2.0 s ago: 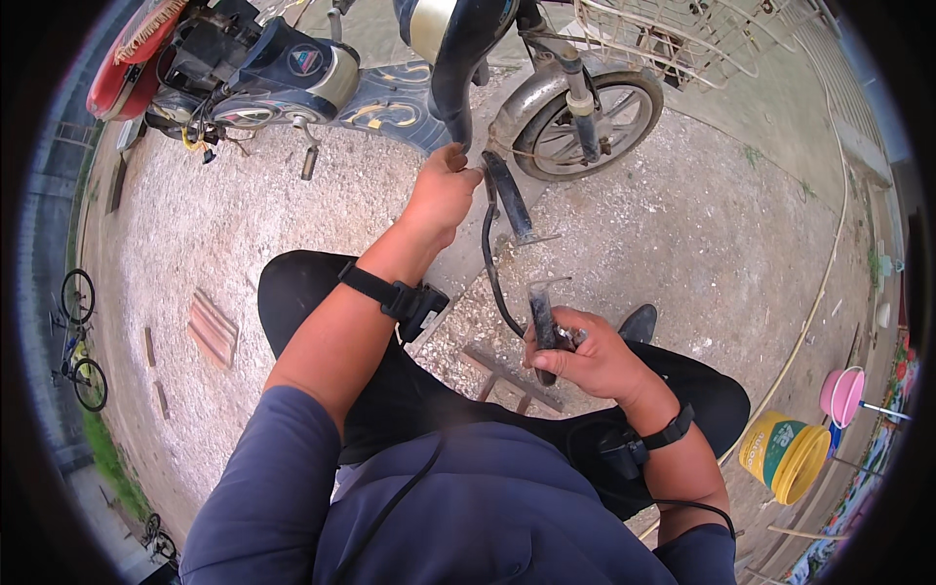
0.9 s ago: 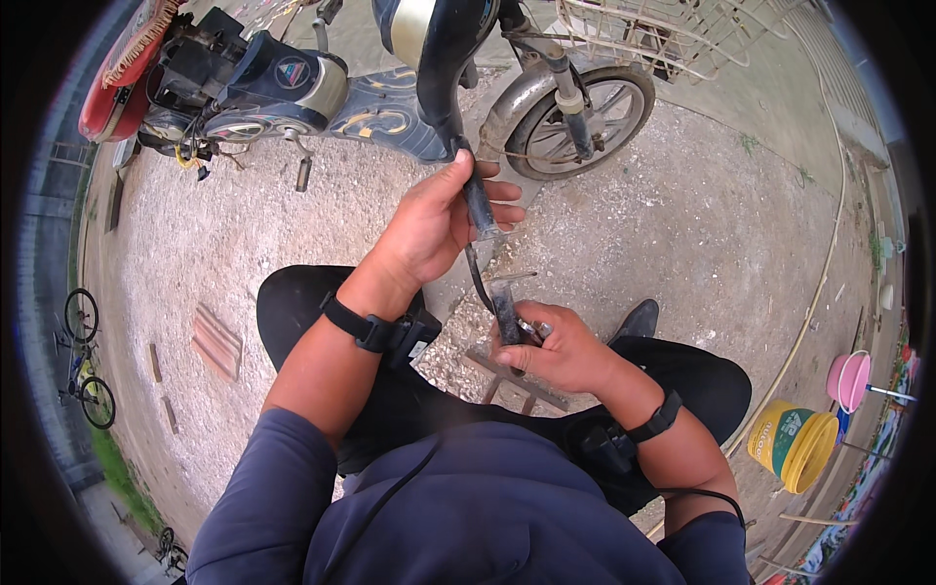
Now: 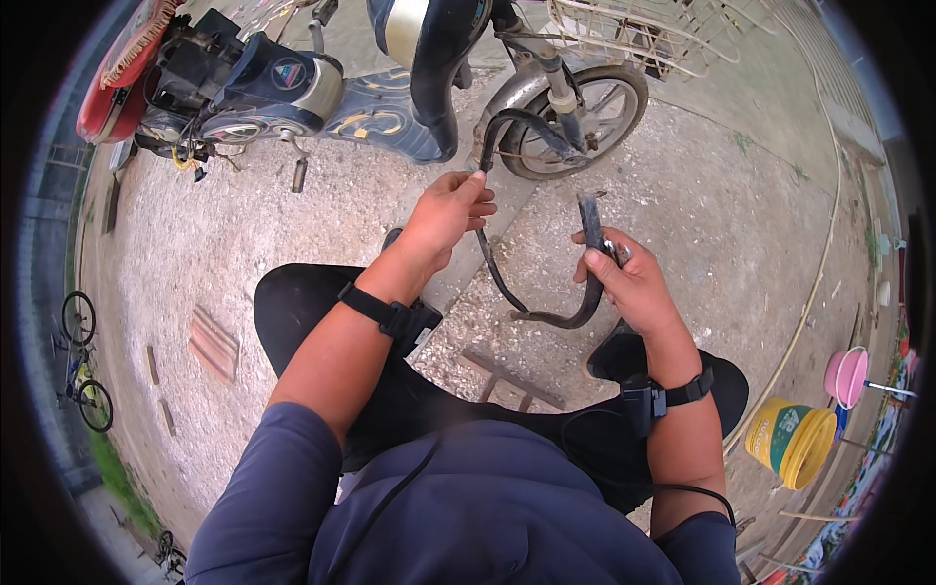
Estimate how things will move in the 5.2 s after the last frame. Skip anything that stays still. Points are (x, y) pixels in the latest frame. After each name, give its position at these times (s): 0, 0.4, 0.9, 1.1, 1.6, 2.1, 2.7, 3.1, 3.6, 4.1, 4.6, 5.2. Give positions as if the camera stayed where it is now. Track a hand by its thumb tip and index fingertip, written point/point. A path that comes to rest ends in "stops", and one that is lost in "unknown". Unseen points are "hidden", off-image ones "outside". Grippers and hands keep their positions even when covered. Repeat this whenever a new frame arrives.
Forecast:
black tubular metal guard frame: (488, 257) (492, 269) (491, 264) (488, 255) (478, 255) (482, 248) (480, 258) (487, 248) (487, 238) (509, 245) (521, 257) (537, 269)
small silver wrench: (616, 252) (618, 248) (619, 246) (617, 247) (620, 207) (613, 135) (605, 118) (623, 101) (616, 99) (620, 74) (636, 91) (634, 82)
left hand: (481, 172)/(482, 182) (497, 233)/(486, 238) (512, 287)/(503, 288) (506, 279)/(503, 278) (500, 278)/(500, 276) (500, 268)/(500, 267) (500, 273)/(496, 275) (503, 260)/(497, 261) (502, 247)/(496, 249) (528, 251)/(527, 252) (551, 261)/(549, 261) (571, 271)/(571, 277)
right hand: (586, 246)/(577, 241) (589, 246)/(581, 241) (589, 242)/(580, 232) (585, 244)/(578, 232) (589, 201)/(580, 193) (585, 135)/(575, 138) (579, 121)/(571, 129) (597, 102)/(588, 111) (592, 98)/(587, 109) (594, 75)/(606, 88) (605, 88)/(613, 79) (605, 85)/(609, 78)

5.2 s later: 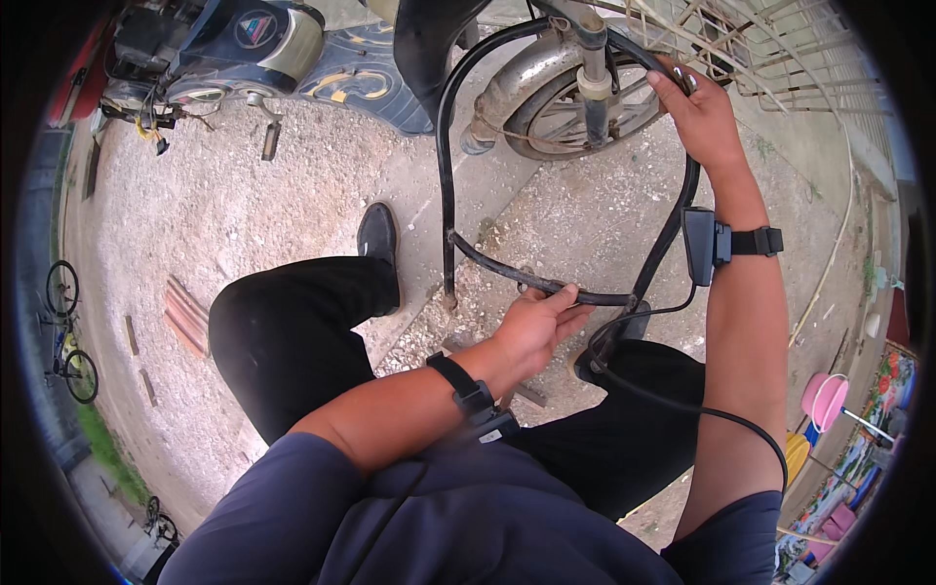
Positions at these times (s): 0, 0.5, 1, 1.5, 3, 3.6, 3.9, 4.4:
black tubular metal guard frame: (535, 282) (554, 281) (567, 261) (582, 242) (628, 227) (600, 214) (605, 169) (525, 189)
small silver wrench: (683, 78) (676, 58) (714, 169) (717, 182) (732, 137) (716, 148) (732, 119) (645, 185)
left hand: (572, 284)/(572, 288) (591, 278)/(608, 285) (605, 262)/(606, 275) (618, 241)/(627, 253) (696, 231)/(702, 224) (639, 223)/(649, 225) (656, 182)/(671, 186) (534, 181)/(548, 188)
right hand: (648, 74)/(651, 64) (647, 61)/(665, 66) (684, 164)/(704, 134) (684, 181)/(698, 157) (706, 139)/(699, 117) (686, 143)/(685, 123) (700, 118)/(708, 137) (614, 169)/(630, 156)

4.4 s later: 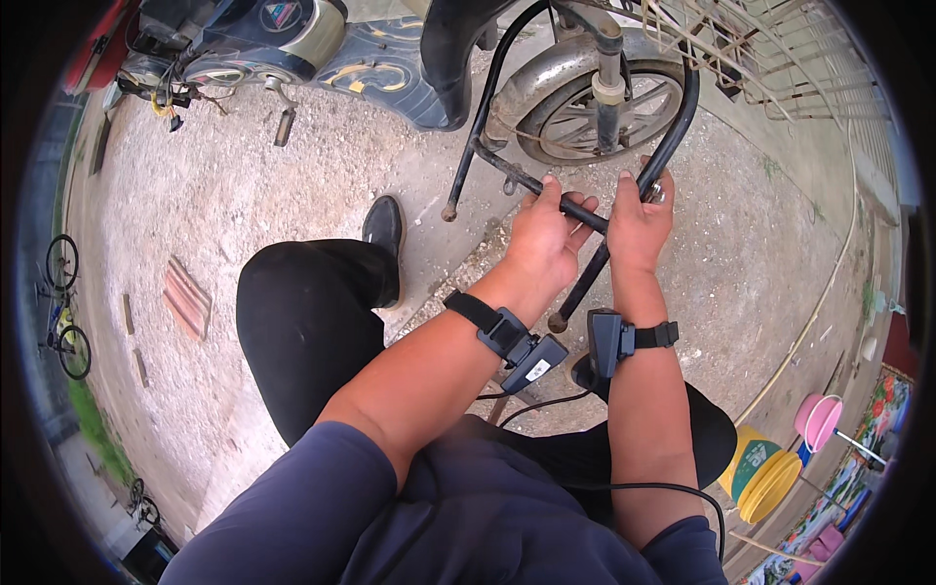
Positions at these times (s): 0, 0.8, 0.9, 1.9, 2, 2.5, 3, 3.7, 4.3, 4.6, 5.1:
black tubular metal guard frame: (538, 187) (565, 227) (565, 227) (543, 210) (544, 207) (526, 201) (518, 193) (502, 175) (520, 75) (524, 56) (523, 36)
small silver wrench: (655, 192) (686, 127) (684, 128) (622, 149) (616, 148) (591, 148) (577, 140) (556, 94) (529, 90) (535, 78) (538, 58)
left hand: (548, 180)/(561, 188) (493, 177)/(499, 196) (491, 178)/(498, 196) (471, 160)/(479, 172) (470, 158)/(478, 171) (466, 149)/(472, 164) (466, 145)/(472, 160) (475, 155)/(481, 167) (455, 127)/(476, 149) (505, 137)/(497, 149) (510, 115)/(485, 137)
right hand: (626, 173)/(642, 163) (650, 98)/(652, 99) (647, 101)/(650, 102) (578, 125)/(599, 120) (574, 123)/(593, 121) (545, 126)/(573, 122) (531, 118)/(559, 119) (503, 78)/(538, 85) (483, 67)/(516, 85) (488, 61)/(522, 90) (490, 40)/(514, 67)

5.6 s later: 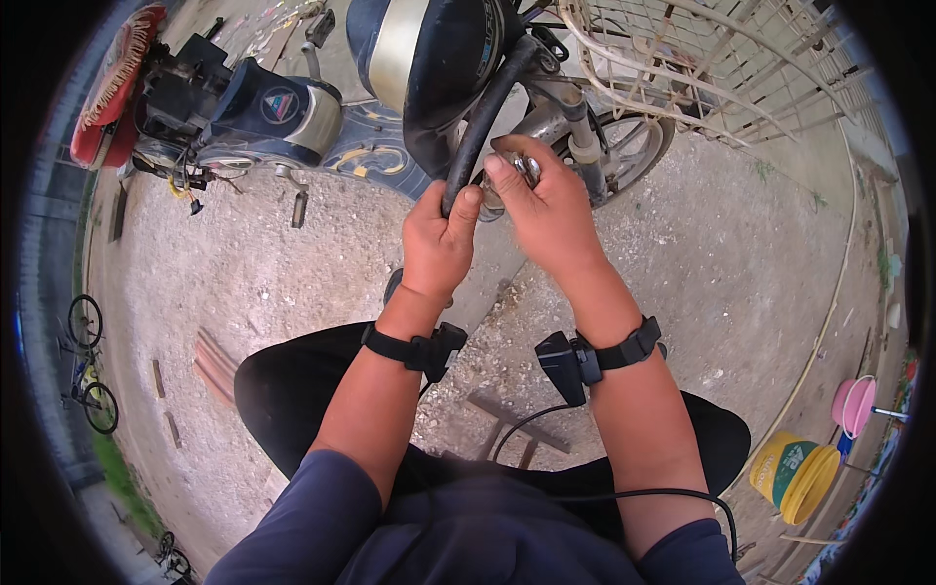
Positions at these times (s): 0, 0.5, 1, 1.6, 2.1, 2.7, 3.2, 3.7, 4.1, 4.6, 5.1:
black tubular metal guard frame: (471, 146) (466, 148) (486, 121) (485, 143) (509, 143) (526, 149) (531, 168) (547, 175) (547, 168) (531, 164) (532, 159)
small silver wrench: (524, 168) (606, 114) hidden hidden hidden hidden hidden hidden hidden hidden hidden
left hand: (477, 188)/(463, 211) (467, 186)/(464, 213) (503, 137)/(495, 153) (507, 180)/(478, 195) (519, 186)/(489, 191) (534, 187)/(504, 187) (468, 197)/(469, 205) (488, 230)/(497, 236) (482, 208)/(483, 212) (475, 205)/(477, 208) (474, 205)/(475, 209)
right hand: (491, 158)/(502, 151) (578, 96)/(580, 99) (570, 77)/(576, 80) (572, 72)/(579, 76) (572, 86)/(574, 81) (580, 89)/(589, 76) (586, 83)/(585, 76) (592, 79)/(592, 75) (596, 80)/(597, 78) (588, 85)/(587, 78) (580, 79)/(583, 72)

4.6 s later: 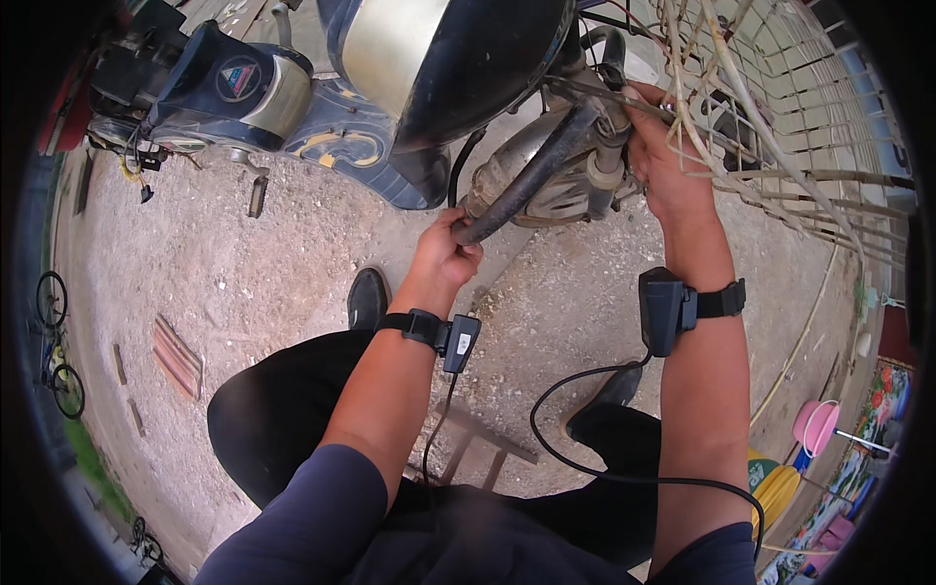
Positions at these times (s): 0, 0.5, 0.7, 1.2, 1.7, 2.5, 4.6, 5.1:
black tubular metal guard frame: (534, 175) (535, 169) (537, 168) (532, 168) (544, 176) (544, 179) (485, 148) (509, 178)
right hand: (627, 101)/(622, 89) (618, 91)/(620, 81) (616, 89)/(620, 82) (605, 83)/(620, 73) (617, 87)/(618, 84) (619, 92)/(622, 84) (590, 79)/(584, 80) (576, 84)/(590, 72)

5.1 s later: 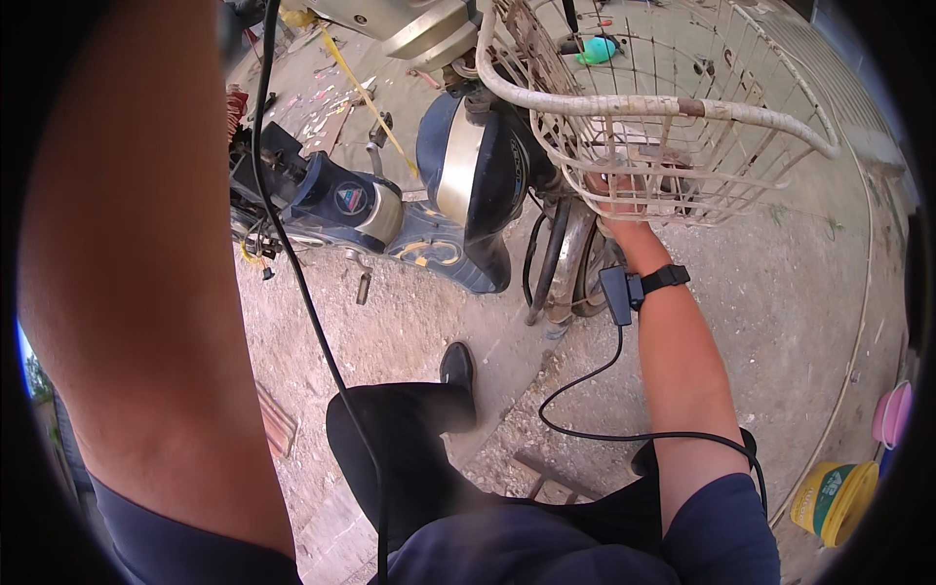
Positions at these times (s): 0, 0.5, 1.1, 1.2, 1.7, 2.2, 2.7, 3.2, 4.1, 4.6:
black tubular metal guard frame: (551, 256) (572, 250) (574, 254) (575, 252) (580, 257) stops
right hand: (581, 179)/(592, 166) (600, 182)/(597, 166) (599, 170)/(606, 165) (601, 170)/(608, 169) (599, 170)/(604, 168) (596, 172)/(601, 167) (593, 170)/(601, 169) (598, 174)/(606, 165) (593, 161)/(602, 160) (589, 164)/(604, 167)

